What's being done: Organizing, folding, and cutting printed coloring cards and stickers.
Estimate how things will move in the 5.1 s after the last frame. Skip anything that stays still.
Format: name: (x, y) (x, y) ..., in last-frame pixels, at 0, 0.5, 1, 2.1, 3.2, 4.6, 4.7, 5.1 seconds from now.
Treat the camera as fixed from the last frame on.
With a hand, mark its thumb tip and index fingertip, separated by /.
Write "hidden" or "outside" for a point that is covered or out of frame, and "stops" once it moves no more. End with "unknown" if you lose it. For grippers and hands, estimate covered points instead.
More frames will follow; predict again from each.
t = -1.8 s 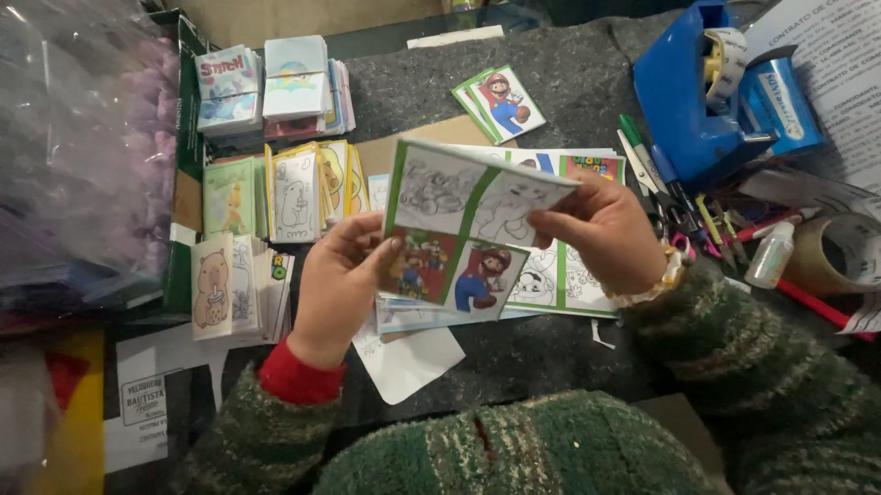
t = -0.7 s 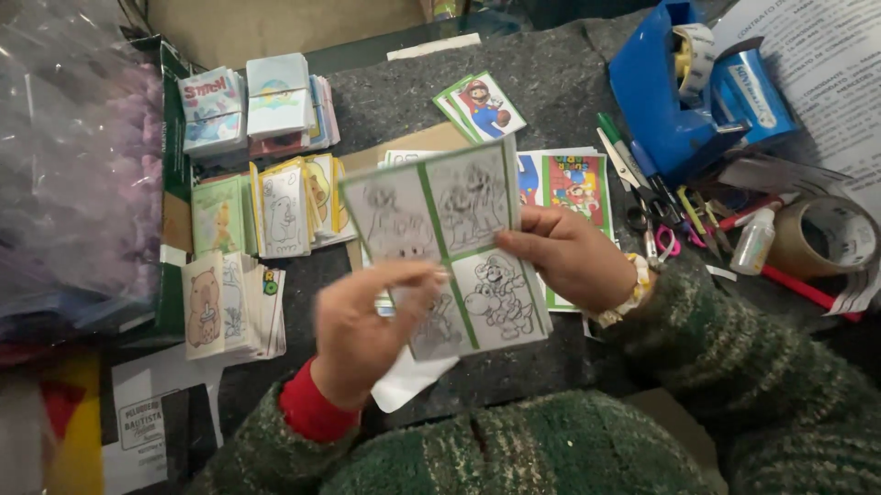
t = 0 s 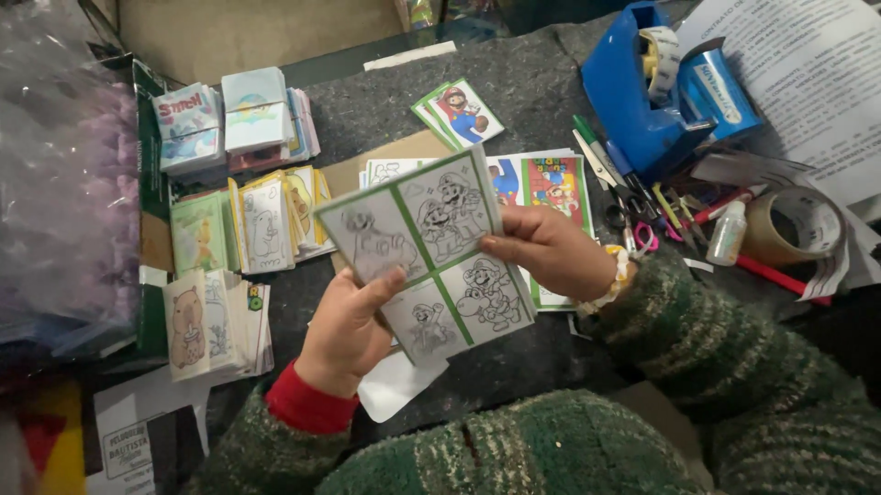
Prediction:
folded Mario coloring sheet with green borders: (429, 264) (418, 254) (404, 248) (327, 224) (336, 222) (361, 235) stops
black-handled scissors: (626, 201) hidden hidden (493, 259) (488, 277) stops
left hand: (394, 272)/(408, 248) (398, 264)/(411, 247) (386, 258)/(394, 238) (313, 241)/(297, 210) (318, 242)/(308, 219) (349, 258)/(348, 238) stops
right hand: (486, 247)/(462, 240) (596, 180)/(607, 160) (610, 216)/(624, 206) (527, 296)/(496, 263) (526, 310)/(488, 281) (512, 304)/(487, 274) (510, 302)/(488, 275) (511, 293)/(489, 272)

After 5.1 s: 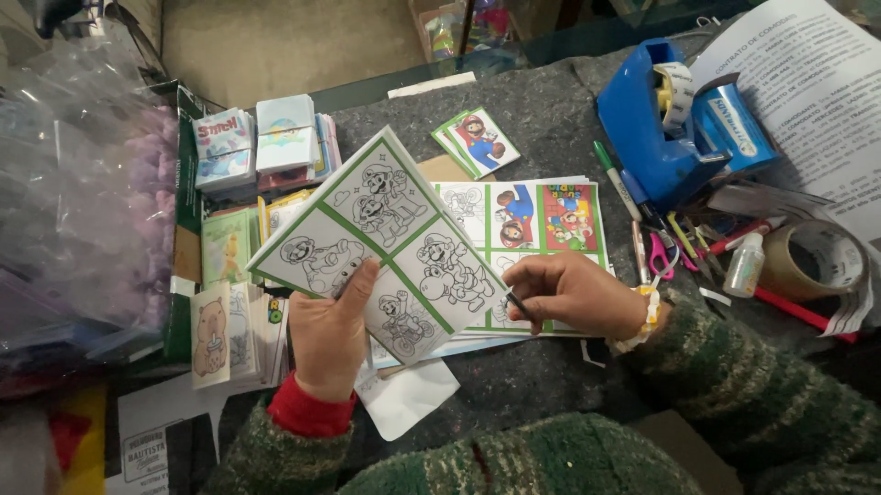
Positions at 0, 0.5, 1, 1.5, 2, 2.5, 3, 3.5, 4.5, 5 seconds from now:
folded Mario coloring sheet with green borders: (381, 247) (421, 273) (422, 272) (434, 285) (449, 300) (453, 304) (414, 266) (308, 212) (355, 227) (375, 238)
black-handled scissors: (504, 290) hidden hidden hidden hidden hidden (578, 221) (606, 183) (610, 203) (613, 219)
left hand: (369, 268)/(366, 247) (406, 287)/(416, 270) (406, 286)/(412, 266) (419, 294)/(429, 276) (431, 303)/(428, 272) (437, 305)/(441, 279) (398, 277)/(405, 260) (303, 245)/(302, 228) (333, 246)/(338, 226) (371, 276)/(392, 253)
right hand: (524, 308)/(503, 287) (516, 317)/(488, 278) (517, 307)/(496, 281) (517, 308)/(499, 280) (520, 302)/(497, 270) (519, 295)/(503, 276) (575, 229)/(568, 205) (619, 224)/(639, 209) (626, 200)/(647, 197) (395, 334)/(403, 229)

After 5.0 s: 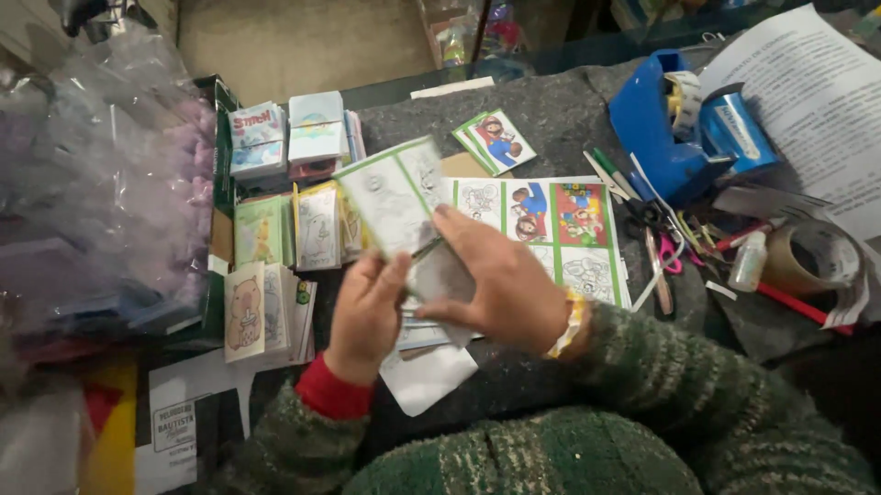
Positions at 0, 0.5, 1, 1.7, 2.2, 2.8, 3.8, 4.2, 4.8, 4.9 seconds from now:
folded Mario coloring sheet with green borders: (406, 220) (432, 234) (448, 246) (469, 212) (468, 232) (466, 231) (465, 227) (457, 239) (445, 224) (447, 223)
left hand: (399, 257)/(417, 238) (399, 255)/(385, 217) (429, 268)/(418, 245) (403, 250)/(408, 235) (406, 255)/(399, 226) (410, 258)/(406, 218) (397, 244)/(385, 226) (400, 244)/(404, 222) (381, 256)/(382, 230) (380, 243)/(383, 235)
right hand: (424, 309)/(437, 211) (485, 244)/(465, 231) (512, 232)/(493, 220) (533, 188)/(526, 164) (523, 231)/(555, 230) (520, 225)/(546, 225) (477, 265)/(484, 244) (495, 215)/(488, 207) (506, 252)/(509, 240) (513, 243)/(513, 239)

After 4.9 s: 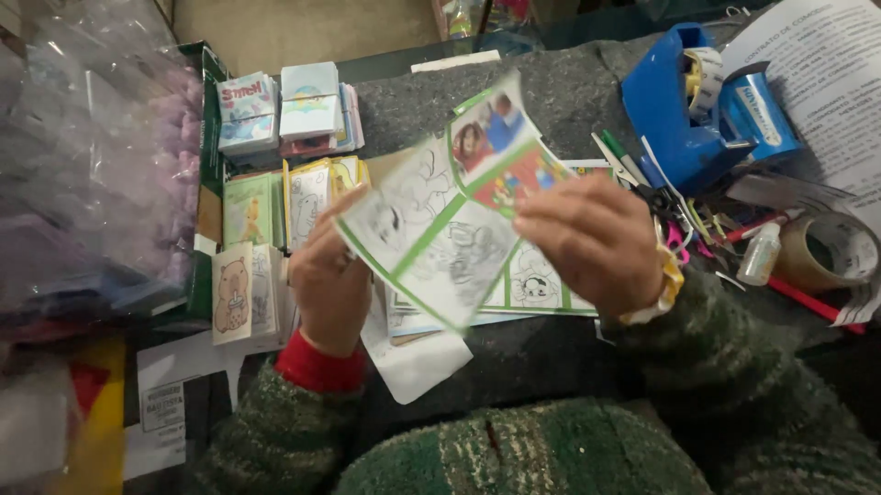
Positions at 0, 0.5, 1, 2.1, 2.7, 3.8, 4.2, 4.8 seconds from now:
folded Mario coloring sheet with green borders: (452, 206) (483, 231) (481, 229) (461, 225) (464, 264) (466, 279) (487, 296) (493, 297)
left hand: (380, 226)/(384, 216) (401, 262)/(438, 249) (493, 295)/(438, 272) (417, 248)/(409, 235) (444, 298)/(445, 219) (417, 240)/(423, 243) (437, 261)/(458, 234) (435, 277)/(466, 251)
right hand: (522, 230)/(523, 225) (561, 230)/(539, 223) (501, 203)/(478, 187) (520, 199)/(509, 187) (486, 270)/(483, 259) (487, 304)/(464, 286) (484, 255)/(488, 239) (487, 248)/(493, 238)

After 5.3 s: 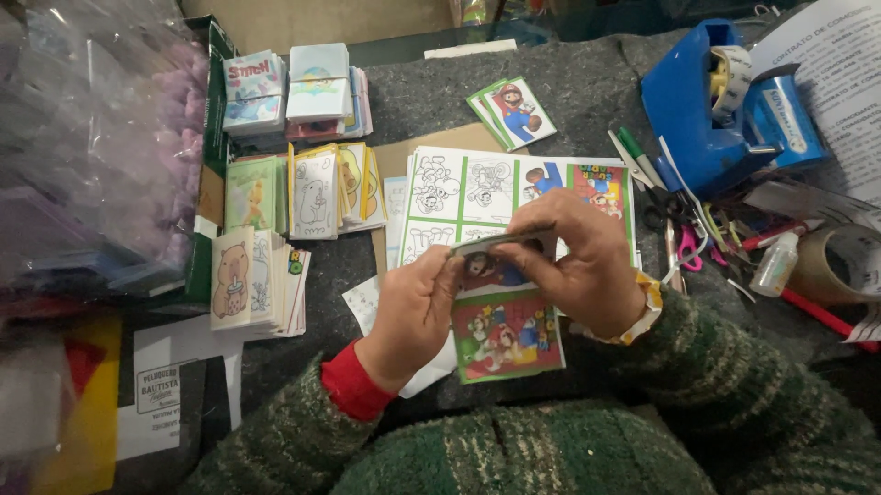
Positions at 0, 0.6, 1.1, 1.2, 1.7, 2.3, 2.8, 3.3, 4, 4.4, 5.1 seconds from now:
folded Mario coloring sheet with green borders: (504, 302) (495, 305) (494, 306) (491, 306) (491, 311) (484, 243) (472, 263) (471, 268) (473, 286) (478, 272) (469, 265)
left hand: (460, 260)/(469, 261) (457, 258)/(458, 269) (469, 272)/(473, 269) (465, 270)/(469, 268) (461, 271)/(472, 262) (470, 314)/(443, 226) (452, 278)/(459, 268) (428, 276)/(449, 267) (444, 294)/(434, 298) (438, 278)/(432, 277) (429, 260)/(403, 215)
right hand: (503, 253)/(515, 232) (501, 261)/(485, 230) (511, 245)/(510, 234) (515, 243)/(515, 233) (513, 243)/(513, 237) (540, 251)/(544, 239) (529, 274)/(536, 262) (531, 258)/(525, 251) (519, 284)/(511, 275) (529, 245)/(521, 239) (523, 233)/(522, 224)

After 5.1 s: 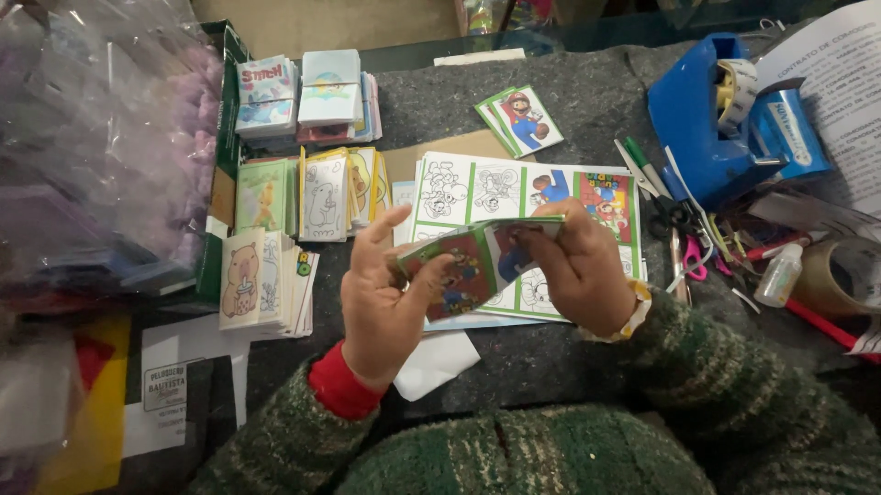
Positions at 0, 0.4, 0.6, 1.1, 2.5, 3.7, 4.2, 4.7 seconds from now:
left hand: (440, 258)/(415, 213) (450, 264)/(456, 234) (448, 257)/(451, 222) (464, 267)/(458, 229) (459, 249)/(472, 228) (488, 305)/(475, 276) (485, 294)/(486, 252) (464, 315)/(462, 311)
right hand: (532, 233)/(532, 225) (525, 238)/(529, 224) (522, 239)/(520, 227) (525, 226)/(520, 221) (496, 232)/(481, 217) (517, 260)/(514, 250) (514, 241)/(481, 226) (529, 285)/(494, 285)

